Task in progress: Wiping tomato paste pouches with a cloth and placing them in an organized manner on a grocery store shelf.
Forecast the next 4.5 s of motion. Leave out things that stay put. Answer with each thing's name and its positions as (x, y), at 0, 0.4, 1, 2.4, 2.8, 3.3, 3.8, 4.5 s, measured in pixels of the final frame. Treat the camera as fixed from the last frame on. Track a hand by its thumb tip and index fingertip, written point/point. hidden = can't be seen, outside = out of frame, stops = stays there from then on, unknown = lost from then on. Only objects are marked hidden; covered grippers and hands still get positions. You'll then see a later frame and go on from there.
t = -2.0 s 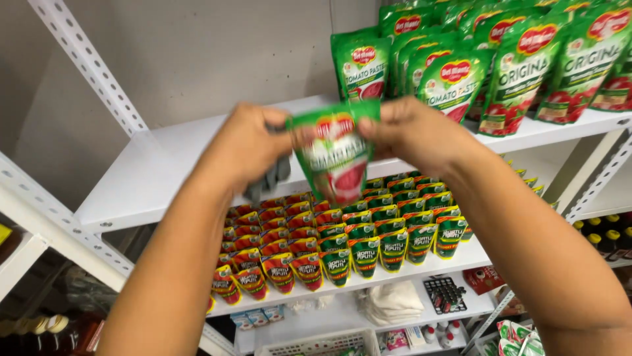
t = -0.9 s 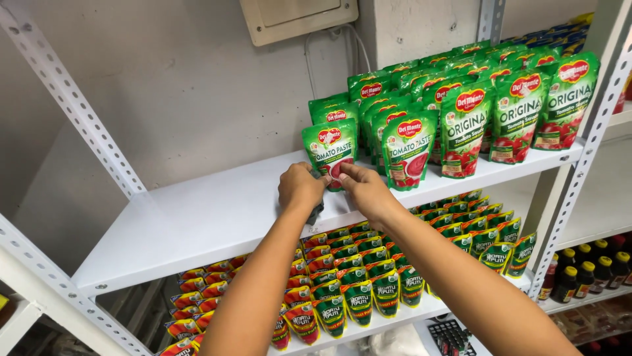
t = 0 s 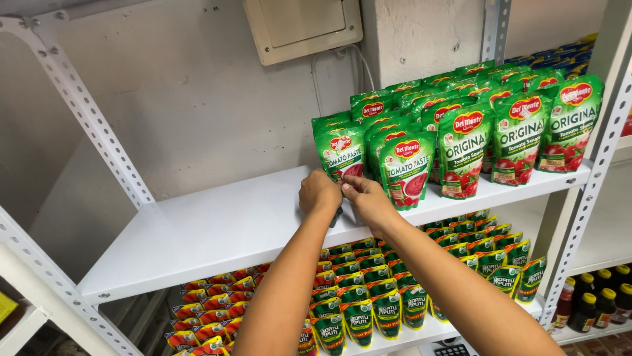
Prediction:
green tomato paste pouch: (342, 157) (343, 159) (271, 221) stops
dark gray cloth: (335, 215) (327, 216) outside outside outside outside outside outside
left hand: (341, 181)/(328, 182) (337, 186)/(321, 181) outside outside outside outside outside outside
right hand: (343, 185)/(339, 177) (347, 189)/(343, 178) outside outside outside outside outside outside

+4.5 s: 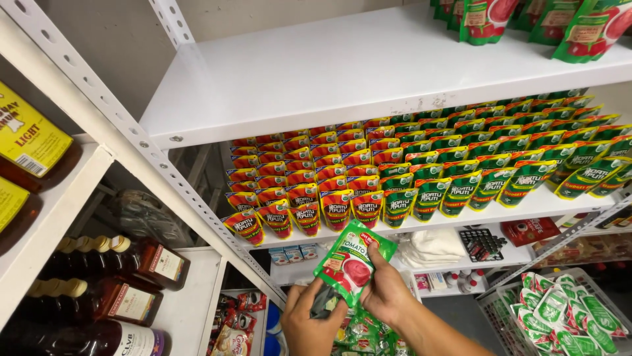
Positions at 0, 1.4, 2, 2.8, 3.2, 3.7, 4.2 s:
green tomato paste pouch: (353, 261) (344, 310) (341, 306) (348, 309) (366, 270) (355, 267) (372, 292)
dark gray cloth: (324, 300) (307, 297) (307, 313) (307, 288) (384, 329) (370, 283) (360, 246)
left hand: (340, 300)/(320, 276) (324, 275)/(316, 281) (322, 274)/(318, 281) (334, 282)/(330, 277) (387, 324)/(385, 297) (408, 325)/(411, 290) (354, 265)/(351, 243)
right hand: (375, 243)/(352, 247) (336, 298)/(334, 294) (352, 276)/(343, 292) (359, 278)/(348, 275) (395, 245)/(339, 251) (392, 249)/(348, 258) (395, 255)/(348, 262)

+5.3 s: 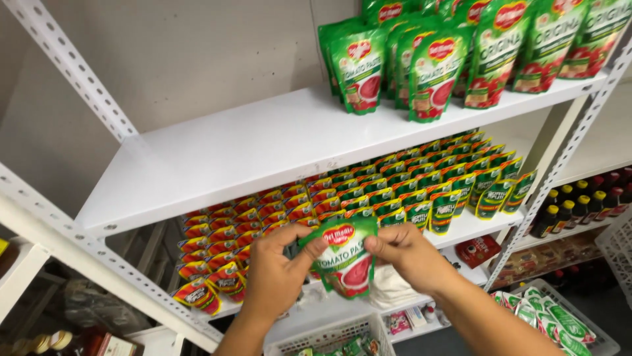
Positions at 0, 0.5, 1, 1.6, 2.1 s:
green tomato paste pouch: (345, 257) (366, 98) (362, 99) (360, 86) (363, 83)
dark gray cloth: (292, 251) (316, 122) (332, 120) (342, 145) (351, 142)
left hand: (323, 237)/(318, 239) (352, 109)/(336, 99) (355, 120)/(338, 108) (364, 114)/(337, 99) (367, 113)/(345, 102)
right hand: (368, 242)/(364, 258) (386, 80)/(376, 96) (374, 118)/(399, 89) (370, 109)/(371, 91) (371, 110)/(369, 94)

